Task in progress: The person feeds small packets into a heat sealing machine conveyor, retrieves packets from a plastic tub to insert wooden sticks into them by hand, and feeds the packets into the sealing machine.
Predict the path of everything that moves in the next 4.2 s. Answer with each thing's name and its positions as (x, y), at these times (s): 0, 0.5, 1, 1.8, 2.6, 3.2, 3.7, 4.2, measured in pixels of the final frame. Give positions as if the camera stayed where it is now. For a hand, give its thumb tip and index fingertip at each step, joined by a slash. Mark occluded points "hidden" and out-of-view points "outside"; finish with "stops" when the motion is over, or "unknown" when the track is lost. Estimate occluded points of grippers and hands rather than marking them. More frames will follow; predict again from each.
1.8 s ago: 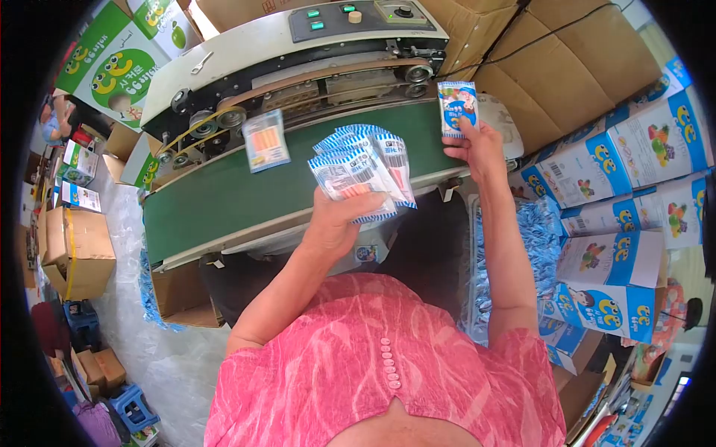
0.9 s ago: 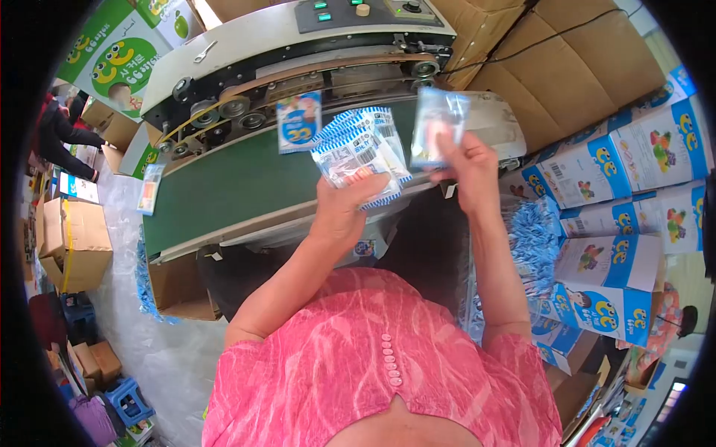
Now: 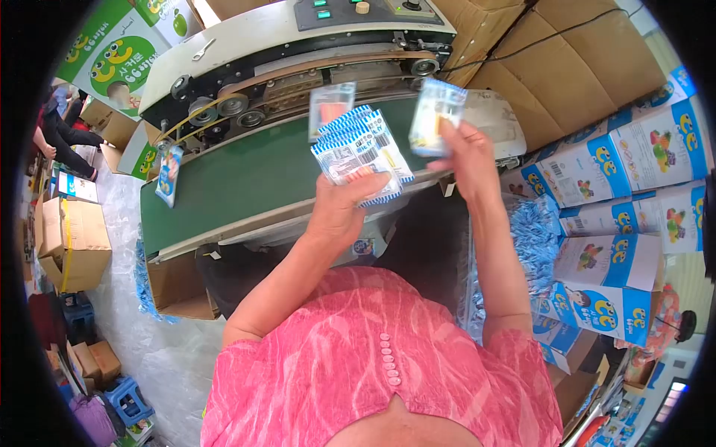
bunch of blue-striped packets: (360, 156) (356, 151) (351, 148) (349, 146) (351, 149) (360, 154) (353, 153) (354, 148)
packet of yellow sticks: (437, 117) (413, 100) (413, 100) (413, 100) hidden hidden hidden hidden
packet of orange and yellow sticks: hidden (390, 152) (401, 136) (393, 101) (393, 101) (393, 101) hidden hidden
packet of red sticks: hidden hidden hidden (385, 138) (402, 99) stops
packet of red sticks: hidden hidden hidden hidden (385, 143) (461, 98) (388, 100) (388, 100)
left hand: (384, 179)/(377, 152) (375, 174)/(366, 147) (383, 167)/(371, 140) (374, 166)/(362, 140) (373, 164)/(366, 142) (386, 165)/(381, 149) (379, 162)/(374, 144) (381, 155)/(382, 144)
right hand: (441, 125)/(428, 124) (435, 98)/(430, 101) (420, 144)/(410, 147) (428, 111)/(422, 111) (434, 105)/(436, 103) (459, 108)/(454, 111) (435, 116)/(436, 113) (461, 116)/(453, 116)

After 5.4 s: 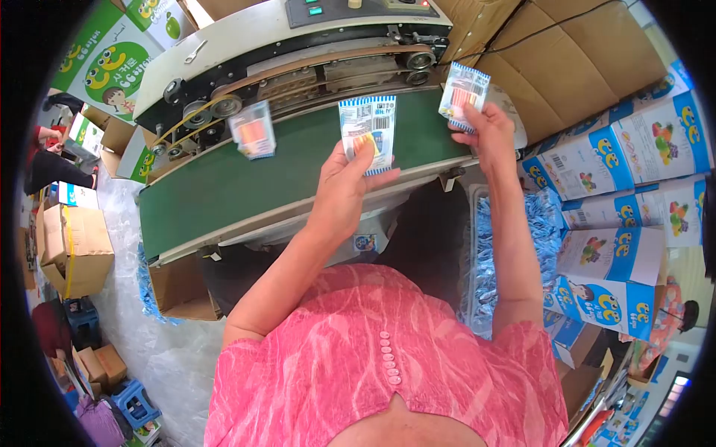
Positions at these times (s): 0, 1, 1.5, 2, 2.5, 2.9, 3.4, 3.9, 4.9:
packet of red sticks: (463, 96) (280, 119) (280, 119) (280, 119) hidden hidden hidden hidden hidden
packet of multicolored sticks: (368, 132) (452, 87) (377, 102) (262, 159) (262, 159) hidden hidden hidden hidden
left hand: (374, 144)/(377, 135) (384, 160)/(384, 148) (385, 179)/(385, 168) (369, 217)/(372, 207) (395, 244)/(398, 235) (446, 254)/(449, 247) (454, 258)/(458, 251) (460, 263)/(462, 257) (538, 261)/(538, 240)
right hand: (462, 105)/(455, 103) (454, 94)/(449, 98) (397, 98)/(397, 97) (462, 161)/(459, 165) (537, 276)/(541, 273) (525, 259)/(532, 241) (524, 257)/(528, 246) (521, 256)/(520, 250) (542, 252)/(541, 231)

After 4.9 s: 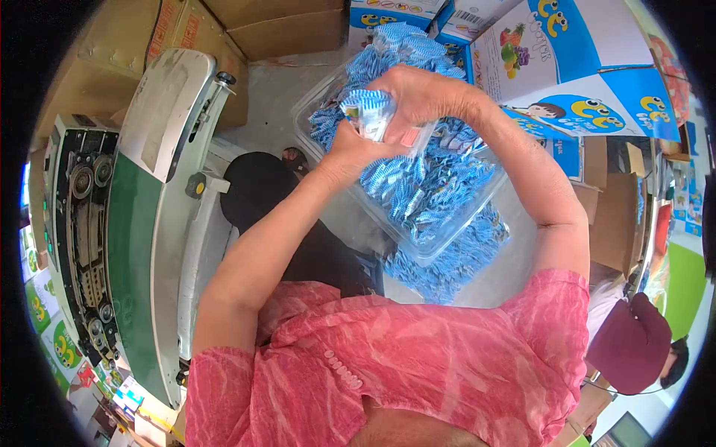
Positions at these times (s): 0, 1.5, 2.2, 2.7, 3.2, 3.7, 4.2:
thick bunch of blue-striped packets: (378, 118) (97, 238) (95, 272) (97, 307) (105, 314) (119, 336) (120, 337)
packet of red sticks: hidden (73, 182) (56, 212) (47, 210) (67, 214) (94, 201) (86, 317)
packet of orange sticks: hidden hidden (66, 242) (64, 244) (78, 291) (94, 301) (92, 298)
left hand: (407, 153)/(393, 117) (110, 256)/(90, 228) (100, 291)/(84, 266) (107, 313)/(82, 281) (118, 327)/(96, 290) (134, 349)/(110, 315) (135, 351)/(108, 315)
right hand: (396, 141)/(372, 111) (91, 205)/(93, 188) (75, 219)/(79, 211) (62, 211)/(67, 203) (73, 199)/(79, 201) (95, 196)/(105, 192) (105, 301)/(108, 291)

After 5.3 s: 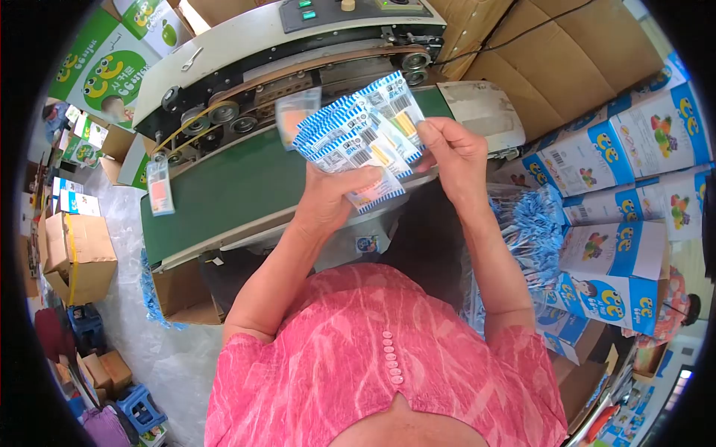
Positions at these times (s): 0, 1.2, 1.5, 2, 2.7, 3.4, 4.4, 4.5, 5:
packet of yellow sticks: (397, 117) (305, 116) (305, 116) (305, 116) hidden hidden hidden hidden hidden
blue cartoon packet: hidden (393, 130) (438, 103) (401, 97) (401, 97) (401, 97) hidden hidden hidden
packet of orange sticks: hidden hidden hidden hidden (441, 103) (168, 181) (168, 181) (168, 181) hidden
packet of green and orange sticks: hidden hidden hidden hidden hidden (411, 118) (300, 119) stops
packet of yellow sticks: hidden hidden hidden hidden hidden hidden (397, 122) (407, 119) (443, 92)
left hand: (379, 171)/(368, 129) (375, 177)/(369, 133) (377, 175)/(370, 133) (366, 170)/(361, 135) (377, 167)/(371, 130) (381, 170)/(377, 136) (384, 159)/(381, 130) (387, 159)/(384, 130) (380, 160)/(375, 134)
right hand: (419, 130)/(412, 124) (406, 130)/(393, 131) (444, 112)/(431, 114) (424, 93)/(423, 95) (464, 113)/(456, 113) (428, 131)/(420, 133) (421, 132)/(410, 130) (428, 132)/(417, 129) (450, 97)/(445, 100)

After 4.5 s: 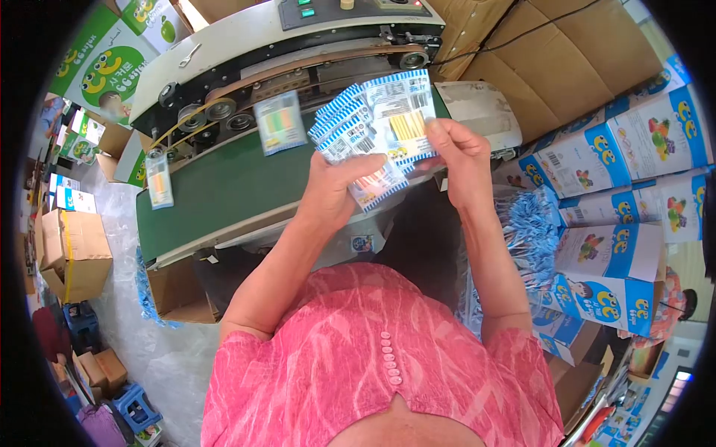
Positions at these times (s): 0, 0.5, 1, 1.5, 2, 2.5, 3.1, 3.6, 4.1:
thick bunch of blue-striped packets: (352, 148) (357, 143) (356, 146) (362, 142) (354, 149) (350, 142) (380, 156) (378, 152) (360, 149)
packet of yellow sticks: (404, 117) (441, 91) (345, 91) (345, 91) (345, 91) hidden hidden hidden hidden
blue cartoon packet: hidden hidden (403, 118) (428, 86) (327, 98) (327, 98) (327, 98) hidden hidden
packet of yellow sticks: hidden hidden hidden (389, 124) (443, 105) (394, 96) stops
packet of yellow sticks: hidden hidden hidden hidden hidden hidden (417, 130) (426, 126) (424, 91)
left hand: (384, 158)/(381, 129) (376, 159)/(372, 133) (379, 156)/(375, 132) (382, 157)/(376, 130) (379, 158)/(372, 136) (368, 152)/(362, 131) (397, 158)/(394, 138) (398, 153)/(393, 135) (378, 151)/(372, 133)
right hand: (426, 131)/(414, 128) (447, 97)/(443, 99) (415, 133)/(403, 132) (441, 92)/(436, 96) (446, 114)/(437, 113) (429, 96)/(428, 98) (422, 141)/(414, 140) (435, 136)/(431, 132) (429, 93)/(427, 91)

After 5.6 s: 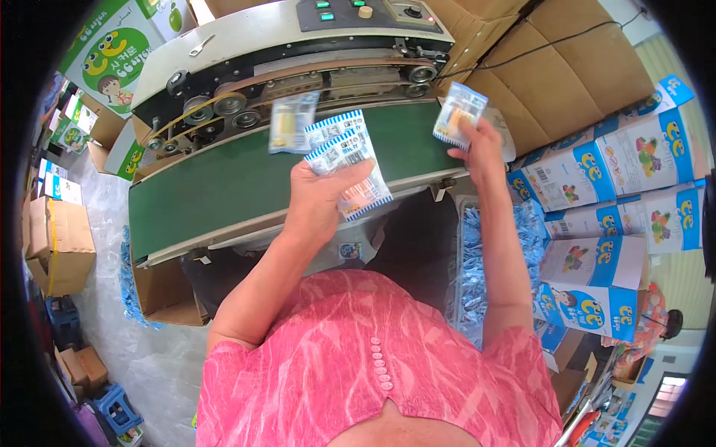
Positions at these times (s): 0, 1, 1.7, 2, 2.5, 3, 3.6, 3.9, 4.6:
thick bunch of blue-striped packets: (347, 163) (151, 200) (190, 246) (273, 248) (318, 189) (336, 172) (371, 164) hidden hidden
packet of multicolored sticks: (460, 115) (284, 125) (284, 125) (284, 125) hidden hidden hidden hidden hidden
blue cartoon packet: hidden hidden (243, 190) (299, 206) (385, 157) (429, 99) (324, 116) stops
packet of green sticks: hidden hidden hidden hidden (328, 165) (344, 151) (397, 146) (458, 109) (354, 110)
packet of red sticks: hidden hidden (194, 262) (235, 241) (316, 205) (330, 186) (369, 171) (366, 169) (431, 129)
left hand: (366, 168)/(360, 151) (154, 224)/(149, 208) (215, 253)/(210, 221) (285, 252)/(286, 220) (334, 200)/(334, 178) (345, 171)/(341, 151) (384, 156)/(382, 143) (382, 150)/(379, 147) (409, 152)/(402, 139)
right hand: (458, 118)/(453, 113) (390, 134)/(387, 128) (251, 209)/(251, 193) (309, 205)/(321, 187) (403, 175)/(403, 166) (438, 105)/(438, 105) (409, 152)/(399, 149) (460, 113)/(453, 113) (442, 138)/(437, 139)

